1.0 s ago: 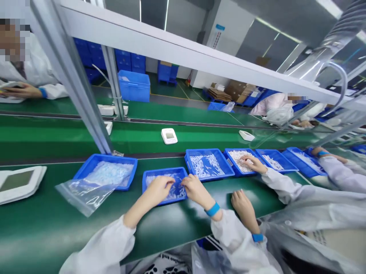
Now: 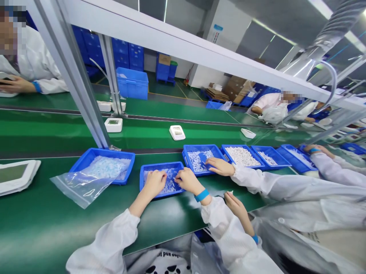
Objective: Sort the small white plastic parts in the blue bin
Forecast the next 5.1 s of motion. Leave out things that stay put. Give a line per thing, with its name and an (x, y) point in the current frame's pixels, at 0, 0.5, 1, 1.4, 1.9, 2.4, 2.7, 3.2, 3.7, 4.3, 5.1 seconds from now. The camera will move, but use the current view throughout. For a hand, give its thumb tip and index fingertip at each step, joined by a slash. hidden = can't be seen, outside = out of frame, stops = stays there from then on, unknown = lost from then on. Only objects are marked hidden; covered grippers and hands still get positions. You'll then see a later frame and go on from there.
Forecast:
small white plastic part: hidden (177, 174) (173, 176) (169, 171) (173, 175) (175, 167) (171, 171) (173, 175) (172, 175) (172, 175) (175, 170)
left hand: (165, 176)/(167, 178) (171, 175)/(174, 173) (170, 176)/(173, 177) (170, 173)/(172, 173) (171, 175)/(172, 177) (173, 178)/(174, 180) (172, 177)/(173, 179) (173, 176)/(172, 177) (170, 173)/(172, 177) (171, 172)/(172, 179) (174, 171)/(174, 170)
right hand: (176, 179)/(177, 181) (178, 175)/(176, 179) (174, 177)/(170, 173) (170, 172)/(166, 171) (176, 174)/(173, 176) (176, 166)/(174, 166) (171, 168)/(171, 169) (174, 173)/(179, 179) (177, 178)/(174, 184) (177, 177)/(175, 183) (176, 170)/(180, 171)

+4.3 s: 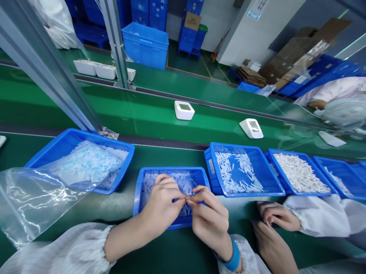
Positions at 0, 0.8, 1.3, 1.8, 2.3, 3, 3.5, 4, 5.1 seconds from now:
small white plastic part: (187, 198) (194, 192) (196, 198) (204, 217) (200, 217) (203, 213) (206, 210) (196, 195) (192, 192)
left hand: (186, 192)/(186, 204) (192, 193)/(194, 193) (190, 195)/(194, 201) (192, 210)/(201, 218) (192, 214)/(199, 220) (190, 217)/(194, 224) (196, 207)/(204, 214) (190, 190)/(196, 197) (188, 188)/(191, 201)
right hand: (195, 204)/(192, 218) (196, 193)/(203, 196) (207, 188)/(194, 201) (203, 189)/(207, 218) (197, 191)/(204, 216) (194, 191)/(198, 214) (203, 182)/(209, 208) (199, 190)/(195, 208) (195, 189)/(194, 208)

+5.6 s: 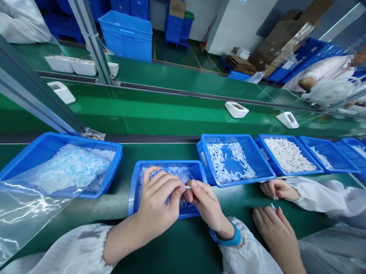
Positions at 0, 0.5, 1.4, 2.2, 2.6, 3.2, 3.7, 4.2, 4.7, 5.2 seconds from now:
small white plastic part: (187, 187) (186, 185) (187, 190) (186, 189) (186, 189) (236, 161) hidden hidden hidden hidden
left hand: (180, 184)/(185, 190) (179, 184)/(184, 189) (180, 186)/(184, 195) (182, 183)/(185, 195) (182, 182)/(185, 194) (179, 183)/(188, 175) (168, 189)/(175, 186) (169, 188)/(171, 191) (175, 182)/(178, 184) (179, 184)/(179, 189)
right hand: (194, 180)/(190, 201) (190, 184)/(187, 198) (188, 190)/(188, 204) (186, 188)/(185, 202) (186, 186)/(186, 201) (236, 166)/(231, 166) (186, 186)/(182, 188) (187, 187)/(182, 193) (186, 183)/(181, 184) (187, 184)/(182, 185)

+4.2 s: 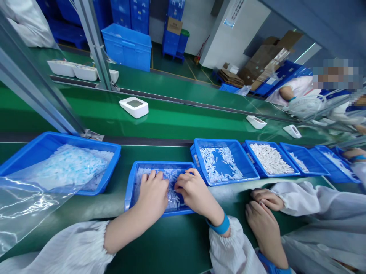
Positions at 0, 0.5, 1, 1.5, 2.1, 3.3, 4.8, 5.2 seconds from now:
small white plastic part: hidden (176, 181) (176, 181) (175, 183) (178, 185) (179, 190) stops
left hand: (164, 187)/(166, 190) (170, 180)/(173, 183) (174, 183)/(174, 188) (173, 182)/(173, 188) (174, 183)/(175, 189) (175, 184)/(180, 192) (174, 182)/(177, 189) (173, 184)/(177, 194)
right hand: (181, 186)/(177, 192) (180, 181)/(175, 181) (181, 182)/(177, 183) (181, 183)/(175, 183) (185, 187)/(181, 195) (268, 210)/(262, 216) (183, 187)/(182, 191) (184, 187)/(184, 194)

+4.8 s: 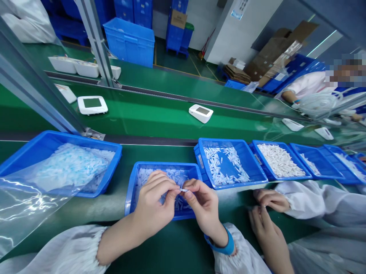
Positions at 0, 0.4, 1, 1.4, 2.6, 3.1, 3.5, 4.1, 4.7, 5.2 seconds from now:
small white plastic part: (183, 190) (184, 193) (183, 193) (183, 193) (182, 193) (206, 179) hidden hidden hidden hidden
left hand: (177, 186)/(180, 194) (176, 189)/(180, 199) (174, 190)/(180, 200) (174, 189)/(179, 201) (176, 188)/(180, 201) (178, 185)/(185, 176) (169, 183)/(180, 178) (171, 195)/(175, 195) (167, 190)/(169, 192) (167, 188)/(171, 191)
right hand: (187, 191)/(186, 195) (187, 192)/(187, 199) (187, 192)/(188, 201) (185, 192)/(187, 200) (183, 191)/(185, 201) (238, 201)/(234, 212) (208, 190)/(201, 188) (210, 206)/(205, 212) (179, 189)/(178, 193) (182, 184)/(176, 188)

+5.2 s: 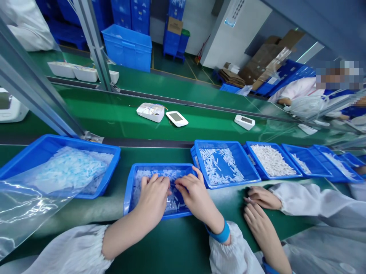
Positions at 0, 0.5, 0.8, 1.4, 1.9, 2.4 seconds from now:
white device cover with display: (177, 118) (177, 118) (177, 118) (191, 113) (197, 111) (186, 106)
right hand: (179, 185)/(174, 188) (178, 185)/(175, 189) (177, 186)/(174, 186) (198, 134)/(197, 129) (204, 119)/(205, 117) (205, 123)/(205, 123)

